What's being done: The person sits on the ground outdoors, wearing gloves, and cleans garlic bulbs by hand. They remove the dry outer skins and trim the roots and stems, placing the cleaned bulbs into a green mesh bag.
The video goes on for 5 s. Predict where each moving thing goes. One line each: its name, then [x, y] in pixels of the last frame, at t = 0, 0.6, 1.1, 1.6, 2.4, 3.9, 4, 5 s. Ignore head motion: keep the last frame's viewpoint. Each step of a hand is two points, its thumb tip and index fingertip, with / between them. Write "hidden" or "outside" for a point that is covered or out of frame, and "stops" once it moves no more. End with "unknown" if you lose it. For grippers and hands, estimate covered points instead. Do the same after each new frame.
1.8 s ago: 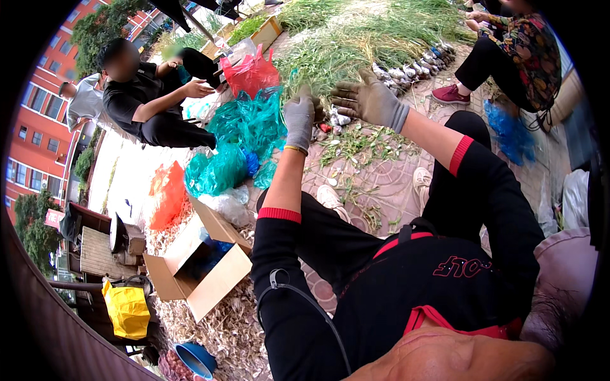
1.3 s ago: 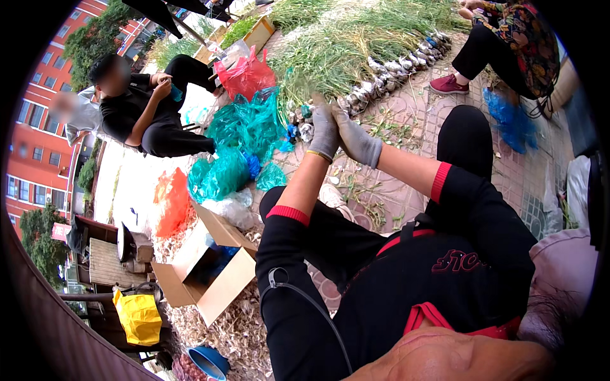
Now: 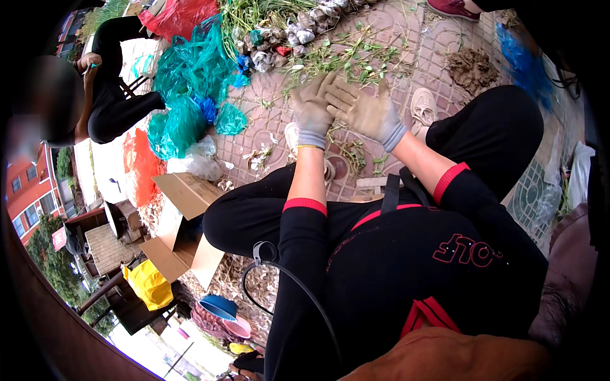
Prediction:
left hand: [289, 88]/[325, 73] [335, 92]/[334, 83] [332, 94]/[334, 91] [335, 97]/[334, 95] [319, 93]/[329, 99] [139, 90]/[175, 59] [135, 87]/[169, 56] [297, 72]/[288, 53]
right hand: [388, 79]/[335, 84] [384, 76]/[333, 90] [377, 76]/[333, 95] [376, 77]/[332, 99] [359, 90]/[333, 96] [546, 107]/[548, 85] [537, 112]/[539, 97] [491, 125]/[496, 124]

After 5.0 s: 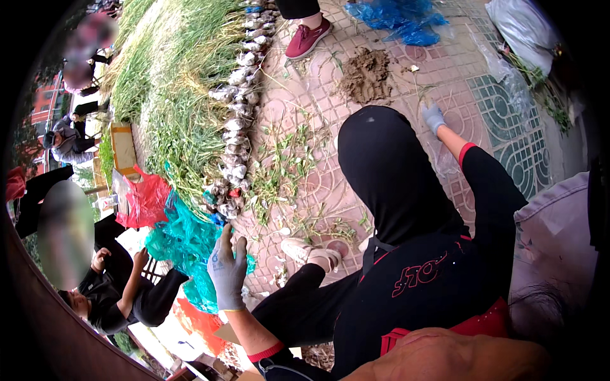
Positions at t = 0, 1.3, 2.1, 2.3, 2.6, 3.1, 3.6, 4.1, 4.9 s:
small blue plastic sheet: [416, 35] [416, 35] [422, 38] [422, 36] [380, 32] [164, 198] [156, 235] [172, 228] [168, 203]
left hand: [242, 239]/[228, 227] [241, 227]/[230, 217] [242, 230]/[234, 222] [241, 224]/[232, 213] [241, 225]/[229, 215] [181, 199]/[200, 173] [174, 218]/[185, 212] [189, 219]/[199, 213] [187, 204]/[200, 200]
right hand: [421, 101]/[425, 93] [424, 67]/[426, 56] [412, 52]/[416, 45] [417, 50]/[419, 40] [406, 45]/[389, 38] [241, 176]/[222, 176] [206, 196]/[196, 190] [184, 177]/[188, 188] [186, 160]/[184, 164]

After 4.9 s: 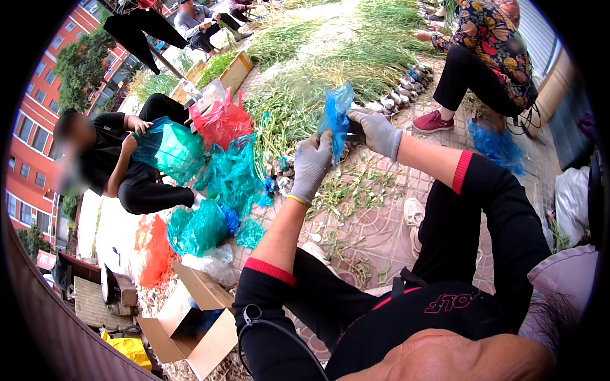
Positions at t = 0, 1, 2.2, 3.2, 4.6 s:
small blue plastic sheet: [336, 114] [334, 128] [336, 139] [338, 134] [535, 214]
left hand: [325, 134]/[325, 144] [314, 130]/[314, 129] [305, 134]/[311, 134] [301, 133]/[310, 138] [322, 146]/[326, 154]
right hand: [344, 113]/[338, 115] [348, 110]/[339, 114] [344, 118]/[335, 122] [348, 109]/[338, 117] [531, 213]/[530, 215]

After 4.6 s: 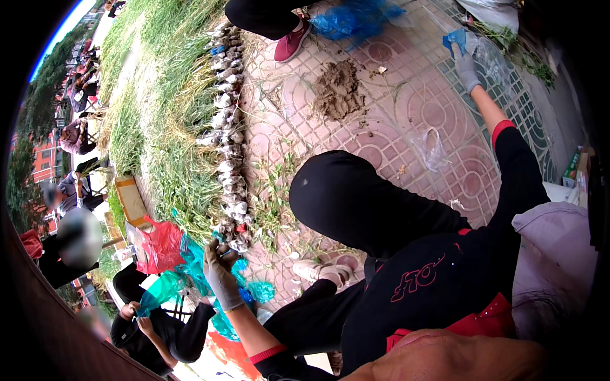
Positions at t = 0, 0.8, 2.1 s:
small blue plastic sheet: [455, 41] [353, 51] [326, 91]
left hand: [206, 249]/[217, 239] [215, 245]/[223, 240] [227, 254]/[231, 252]
right hand: [450, 45]/[450, 46] [356, 44]/[353, 40] [323, 97]/[319, 89]

